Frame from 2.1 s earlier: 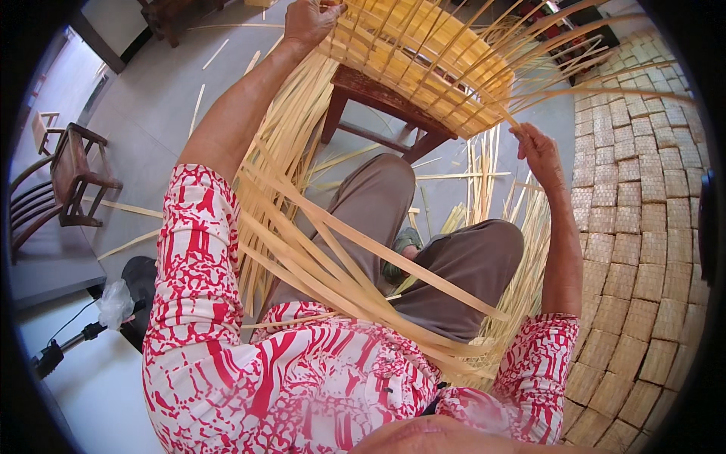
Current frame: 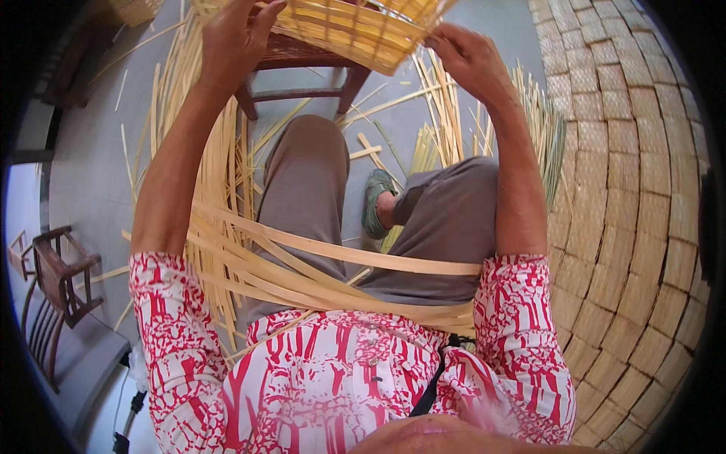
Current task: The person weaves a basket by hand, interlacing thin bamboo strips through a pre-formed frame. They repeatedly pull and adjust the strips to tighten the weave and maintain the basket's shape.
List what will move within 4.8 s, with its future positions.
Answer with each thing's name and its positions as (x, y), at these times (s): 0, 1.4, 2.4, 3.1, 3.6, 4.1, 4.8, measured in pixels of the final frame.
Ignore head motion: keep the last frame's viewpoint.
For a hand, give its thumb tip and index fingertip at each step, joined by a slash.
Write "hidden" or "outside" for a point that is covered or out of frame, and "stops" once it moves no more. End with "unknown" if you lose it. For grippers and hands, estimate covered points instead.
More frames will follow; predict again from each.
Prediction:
partly woven bamboo basket: (346, 25) (366, 85) outside outside outside outside outside
thin bamboo weaving strip: (422, 32) hidden (434, 51) (448, 148) (442, 145) (465, 140) (442, 37)
left hand: (280, 8)/outside (350, 64)/(348, 62) (332, 40)/(319, 38) (334, 40)/(317, 34) (330, 41)/(320, 36) (331, 35)/(321, 30) (328, 25)/(317, 30)
right hand: (430, 41)/(433, 39) (373, 63)/(385, 65) (437, 11)/(421, 7) (344, 16)/outside outside outside (480, 45)/(466, 34)

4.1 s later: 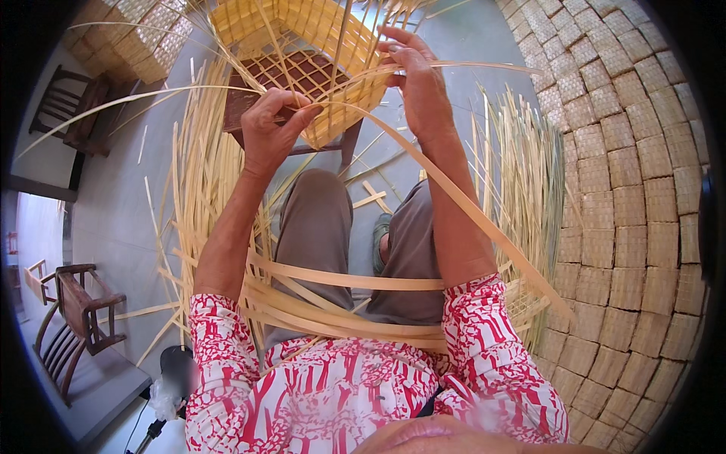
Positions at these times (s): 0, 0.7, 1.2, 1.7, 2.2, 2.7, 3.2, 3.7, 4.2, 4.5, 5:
partly woven bamboo basket: (301, 62) (307, 69) (304, 78) (301, 104) (293, 85) (305, 90) (301, 95) (315, 113) (312, 119) (316, 119) (316, 123)
thin bamboo weaving strip: (442, 182) (410, 91) (370, 74) (370, 104) (353, 105) (354, 99) (437, 124) (439, 126) (440, 132) (430, 124) (422, 107)
left hand: (315, 107)/(306, 104) (311, 99)/(303, 104) (284, 116)/(274, 112) (257, 122)/(257, 101) (248, 92)/(229, 77) (244, 90)/(237, 73) (292, 104)/(289, 92) (304, 85)/(305, 86) (293, 80)/(292, 83) (310, 98)/(306, 91) (313, 103)/(310, 97)
right hand: (403, 46)/(388, 35) (448, 87)/(432, 81) (427, 101)/(420, 37) (377, 103)/(374, 101) (367, 109)/(359, 107) (362, 105)/(358, 100) (357, 96)/(352, 92) (344, 98)/(341, 96) (349, 103)/(339, 101) (348, 103)/(344, 105) (336, 105)/(333, 102)

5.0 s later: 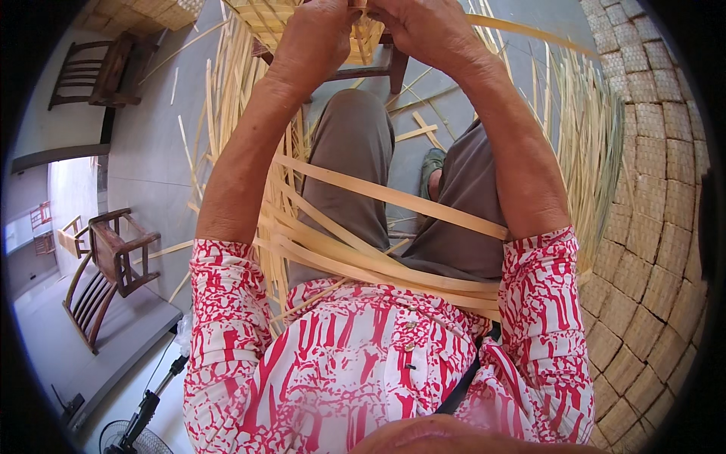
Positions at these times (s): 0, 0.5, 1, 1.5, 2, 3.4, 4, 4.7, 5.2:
partly woven bamboo basket: (357, 32) (352, 39) (350, 59) (354, 55) outside outside outside outside outside
thin bamboo weaving strip: (488, 23) (488, 19) outside outside outside (435, 66) outside outside outside
left hand: (353, 9)/(349, 2) (348, 15)/(341, 12) (339, 55)/(340, 47) (343, 45)/(337, 24) (315, 21)/(304, 17) (305, 19)/(297, 21) (312, 18)/(298, 21) (229, 34)/(199, 25) (195, 38)/(182, 35)
right hand: (382, 12)/(378, 10) (373, 12)/(388, 11) (355, 43)/(383, 37) (350, 35)/(385, 21) outside outside outside outside outside

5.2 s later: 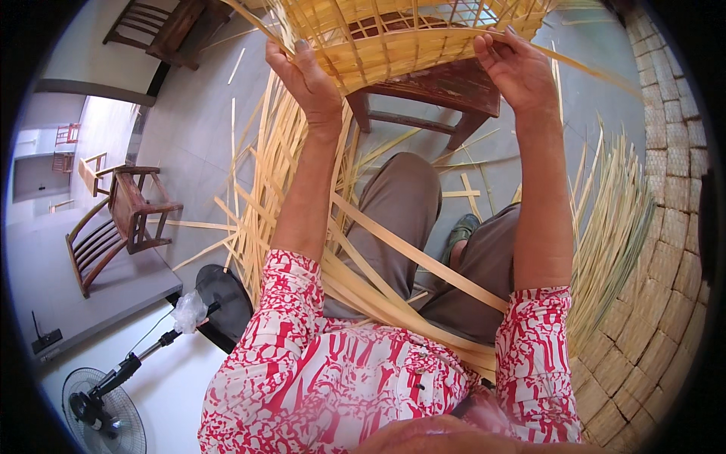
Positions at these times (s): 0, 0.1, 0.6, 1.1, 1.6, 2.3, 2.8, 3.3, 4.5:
partly woven bamboo basket: (403, 32) (405, 24) (419, 15) (422, 7) (423, 4) (429, 22) (422, 9) (426, 4) (409, 14)
thin bamboo weaving strip: (488, 35) (494, 36) (507, 58) (540, 130) (510, 173) (530, 40) (570, 91) (545, 179) (580, 142)
left hand: (301, 44)/(286, 33) (304, 42)/(280, 31) (416, 44)/(421, 27) (420, 48)/(416, 40) (421, 43)/(417, 36) (417, 52)/(423, 36) (457, 45)/(454, 39) (465, 43)/(460, 36) (469, 60)/(465, 51)
right hand: (506, 31)/(495, 31) (511, 35)/(498, 34) (503, 51)/(497, 47) (456, 36)/(444, 6) (477, 25)/(464, 27) (511, 73)/(509, 58) (536, 41)/(527, 32) (501, 24)/(495, 22) (541, 57)/(531, 54)

